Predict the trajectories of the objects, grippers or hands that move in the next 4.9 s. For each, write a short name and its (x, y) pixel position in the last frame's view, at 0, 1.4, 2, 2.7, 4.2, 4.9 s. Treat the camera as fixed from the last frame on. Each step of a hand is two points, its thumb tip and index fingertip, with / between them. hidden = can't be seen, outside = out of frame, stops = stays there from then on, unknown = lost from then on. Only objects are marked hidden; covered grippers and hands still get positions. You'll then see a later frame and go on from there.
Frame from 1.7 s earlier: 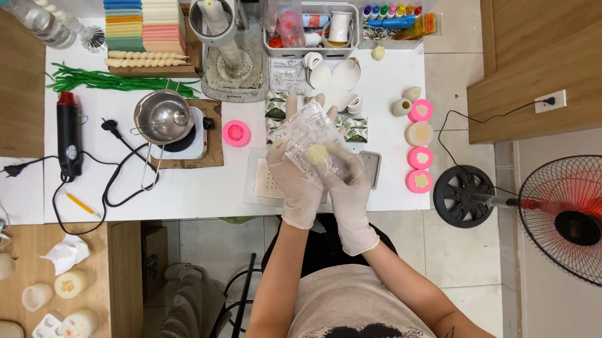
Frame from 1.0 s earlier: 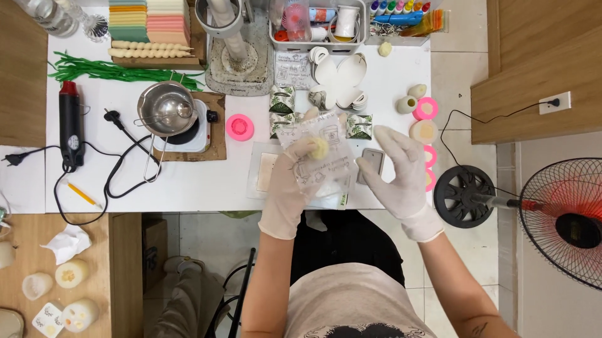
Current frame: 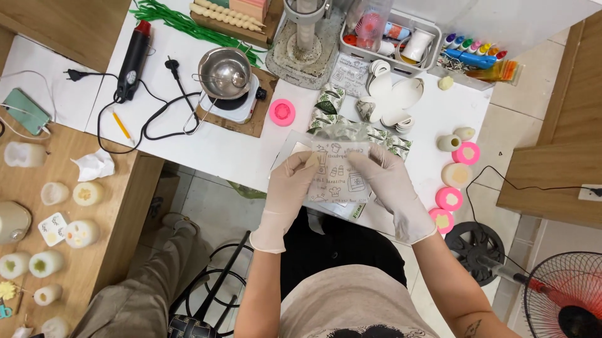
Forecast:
clear printed plastic bag: (337, 173) (326, 168) (310, 147) (327, 166) (402, 179) (419, 176)
small pale yellow flower candle: hidden hidden (321, 145) (335, 160) (401, 180) (421, 179)
left hand: (318, 163)/(321, 158) (311, 161)/(301, 136) (294, 151)/(307, 144) (310, 159)/(319, 152) (383, 120)/(372, 99) (373, 103)/(370, 100)
right hand: (351, 162)/(344, 155) (347, 161)/(343, 149) (310, 190)/(302, 172) (342, 138)/(344, 150) (413, 171)/(410, 165) (434, 168)/(431, 161)

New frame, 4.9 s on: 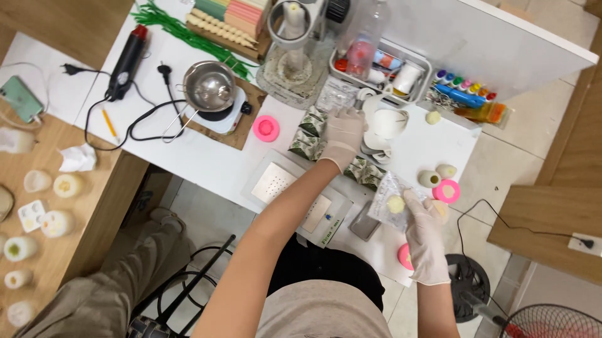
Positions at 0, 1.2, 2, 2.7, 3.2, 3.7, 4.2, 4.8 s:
clear printed plastic bag: (394, 201) (293, 185) (289, 181) (292, 184) (294, 187) hidden hidden hidden
small pale yellow flower candle: (395, 204) (295, 185) (289, 178) (292, 184) (294, 186) hidden hidden hidden
folding gift box, green leaf print with white inside: (379, 125) (282, 163) (282, 163) (293, 186) (296, 188) (285, 190) (285, 191) (290, 203)
left hand: (361, 122)/(359, 118) (269, 212)/(258, 202) (273, 219)/(265, 210) (267, 181)/(263, 167) (283, 189)/(271, 165) (293, 214)/(291, 176) (295, 206)/(292, 175) (285, 207)/(284, 198)
right hand: (408, 194)/(408, 187) (290, 188)/(304, 161) (289, 201)/(286, 175) (317, 205)/(342, 199) (308, 191)/(337, 187) (300, 204)/(304, 180) (292, 202)/(294, 189) (299, 209)/(294, 197)

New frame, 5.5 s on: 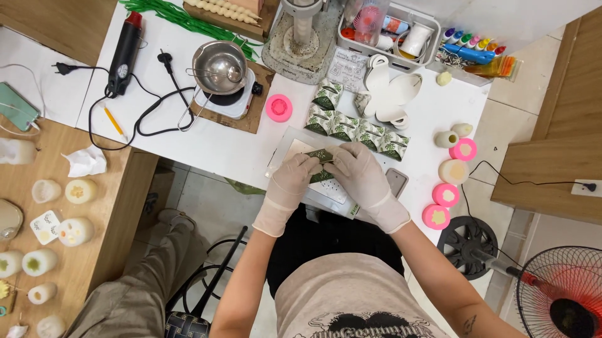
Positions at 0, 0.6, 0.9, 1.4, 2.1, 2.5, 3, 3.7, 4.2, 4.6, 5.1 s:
folding gift box, green leaf print with white inside: (320, 164) (318, 164) (317, 163) (316, 165) (319, 164) (320, 163) (309, 168) (322, 150) (322, 153) (325, 152) (426, 164)
left hand: (318, 171)/(316, 163) (318, 171)/(314, 164) (297, 179)/(274, 153) (312, 186)/(310, 155) (314, 186)/(316, 154) (303, 173)/(316, 145) (277, 157)/(274, 132) (307, 160)/(301, 138) (312, 163)/(308, 139) (317, 168)/(312, 142) (338, 163)/(333, 139)
right hand: (327, 171)/(326, 155) (328, 171)/(327, 158) (329, 168)/(326, 156) (330, 168)/(326, 157) (332, 166)/(326, 157) (335, 170)/(338, 151) (326, 166)/(308, 153) (331, 155)/(332, 148) (336, 149)/(332, 143) (334, 161)/(330, 148) (432, 168)/(432, 163)

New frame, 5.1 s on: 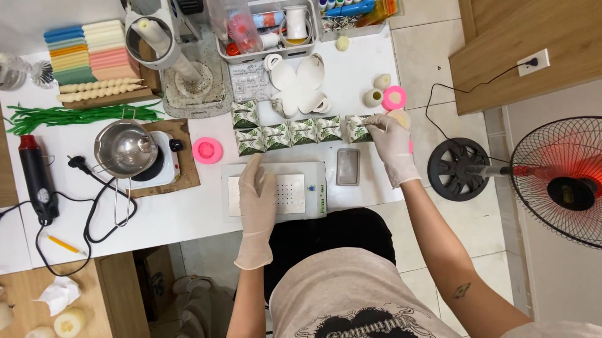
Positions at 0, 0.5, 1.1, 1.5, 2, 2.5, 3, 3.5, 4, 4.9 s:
clear printed plastic bag: (250, 81) (250, 81) (250, 81) (250, 81) (253, 71) (262, 123) (315, 155) (330, 133) (323, 132) (336, 146)
left hand: (271, 178)/(256, 157) (279, 177)/(262, 160) (267, 183)/(250, 168) (248, 211)/(228, 196) (235, 206)/(218, 195) (257, 135)/(267, 134) (310, 156)/(312, 156) (319, 131)/(293, 103) (330, 138)/(303, 110) (334, 157)/(316, 121)
right hand: (369, 127)/(367, 122) (364, 120)/(363, 115) (316, 96)/(314, 85) (263, 85)/(258, 80) (256, 64)/(255, 59) (290, 145)/(282, 141) (326, 147)/(318, 125) (366, 127)/(363, 123) (344, 148)/(345, 135) (344, 162)/(353, 138)

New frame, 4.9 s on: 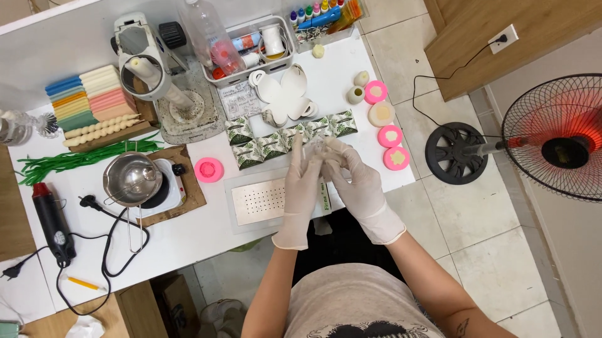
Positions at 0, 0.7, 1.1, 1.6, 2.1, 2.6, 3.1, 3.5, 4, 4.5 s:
clear printed plastic bag: (320, 152) (321, 157) (310, 162) (308, 162) (310, 153) (314, 155) (315, 143) (315, 158) (266, 172) (248, 159)
left hand: (322, 163)/(300, 134) (321, 171)/(319, 159) (301, 163)/(281, 147) (309, 169)/(275, 136) (313, 155)/(287, 122) (309, 153)/(286, 114) (284, 141)/(285, 137) (295, 138)/(310, 134) (244, 161)/(262, 152) (213, 159)/(239, 140)
right hand: (329, 166)/(332, 142) (331, 176)/(329, 161) (313, 184)/(308, 169) (322, 178)/(322, 157) (324, 168)/(326, 149) (324, 154)/(324, 144) (331, 138)/(331, 131) (326, 144)/(321, 136) (329, 82)/(327, 70) (319, 64)/(327, 57)

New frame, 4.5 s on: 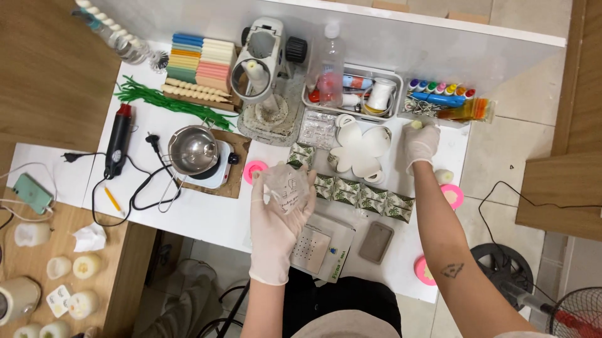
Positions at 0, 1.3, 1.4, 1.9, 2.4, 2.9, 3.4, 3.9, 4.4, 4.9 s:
clear printed plastic bag: (285, 189) (271, 180) (279, 178) (294, 176) (287, 182) (286, 227) (287, 204) (291, 207) (337, 228) (346, 233)
small pale yellow flower candle: (416, 125) (281, 209) (289, 207) (300, 194) (277, 183) (280, 228) hidden hidden hidden hidden
left hand: (254, 176)/(288, 168) (235, 184)/(251, 136) (248, 182)/(263, 138) (269, 188)/(275, 137) (273, 175)/(301, 152) (270, 208)/(292, 203) (257, 203)/(262, 184) (258, 185)/(258, 183) (303, 193)/(318, 182) (326, 204)/(337, 201)
right hand: (406, 125)/(418, 122) (288, 217)/(303, 197) (292, 216)/(310, 192) (311, 204)/(324, 184) (317, 222)/(325, 211) (307, 232)/(295, 223) (307, 196)/(308, 187) (315, 187)/(318, 177) (376, 200)/(368, 194) (377, 222)/(377, 214)

